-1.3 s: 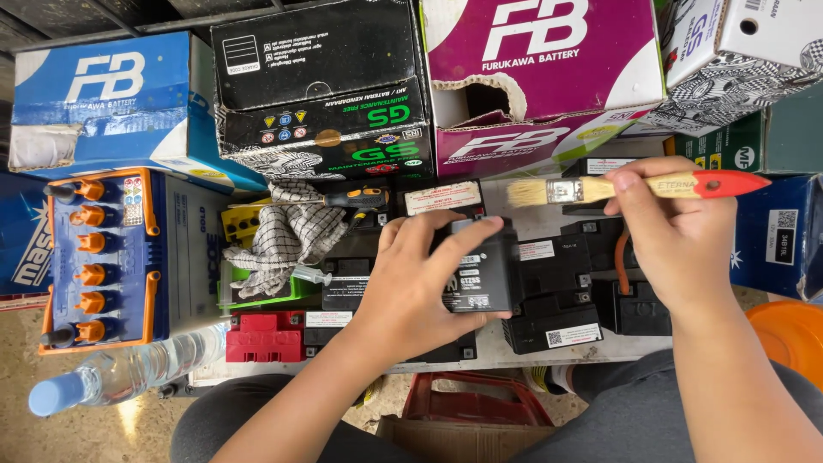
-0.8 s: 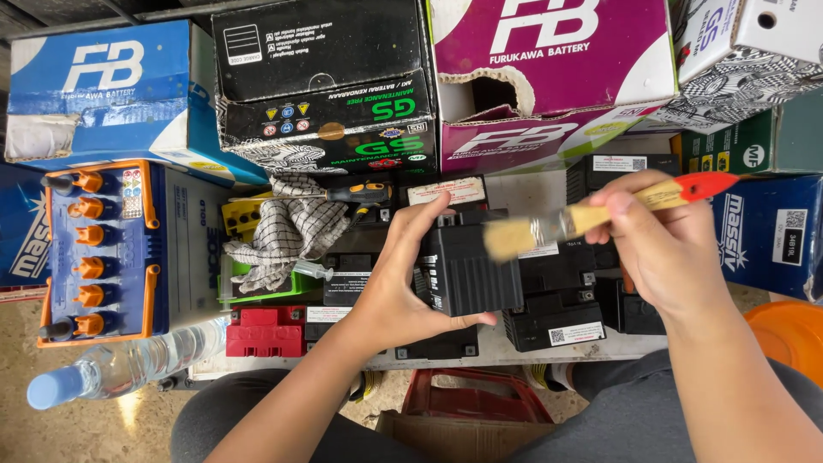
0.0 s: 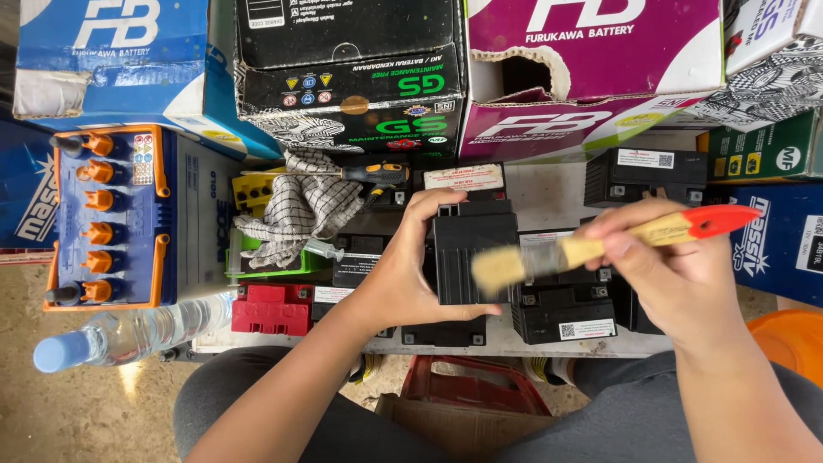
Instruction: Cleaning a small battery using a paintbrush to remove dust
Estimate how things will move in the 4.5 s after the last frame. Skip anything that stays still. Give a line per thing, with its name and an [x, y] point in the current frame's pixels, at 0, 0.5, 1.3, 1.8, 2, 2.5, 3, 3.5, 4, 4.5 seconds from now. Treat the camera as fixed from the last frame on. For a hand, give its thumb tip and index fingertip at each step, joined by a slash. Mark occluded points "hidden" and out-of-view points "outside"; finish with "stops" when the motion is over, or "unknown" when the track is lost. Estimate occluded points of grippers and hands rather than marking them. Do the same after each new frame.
wooden paintbrush with red tip: [617, 244] [615, 273] [595, 286] [604, 247] [576, 302] [618, 273] [584, 243] [579, 280] [609, 257] [631, 236]
right hand: [609, 246]/[596, 232] [606, 273]/[587, 265] [579, 294]/[562, 287] [592, 256]/[578, 240] [560, 306]/[541, 304] [610, 275]/[589, 265] [578, 257]/[564, 236] [565, 282]/[543, 277] [600, 250]/[580, 251] [622, 229]/[604, 226]

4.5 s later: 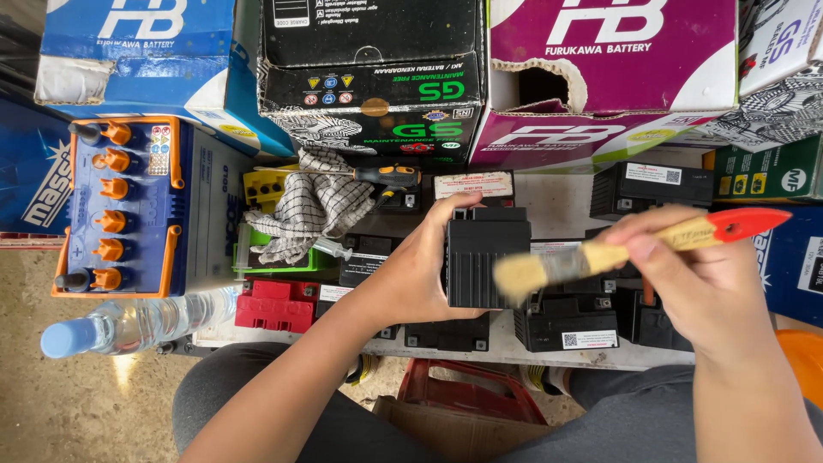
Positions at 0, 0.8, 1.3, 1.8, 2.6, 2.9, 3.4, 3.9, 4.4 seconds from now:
wooden paintbrush with red tip: [640, 248] [626, 267] [612, 278] [626, 248] [592, 272] [586, 284] [599, 280] [588, 254] [588, 247]
right hand: [632, 241]/[614, 237] [617, 262]/[595, 259] [601, 282]/[580, 271] [617, 253]/[601, 237] [581, 277]/[561, 260] [582, 280]/[558, 273] [589, 278]/[567, 272] [584, 264]/[570, 241] [588, 251]/[572, 236]

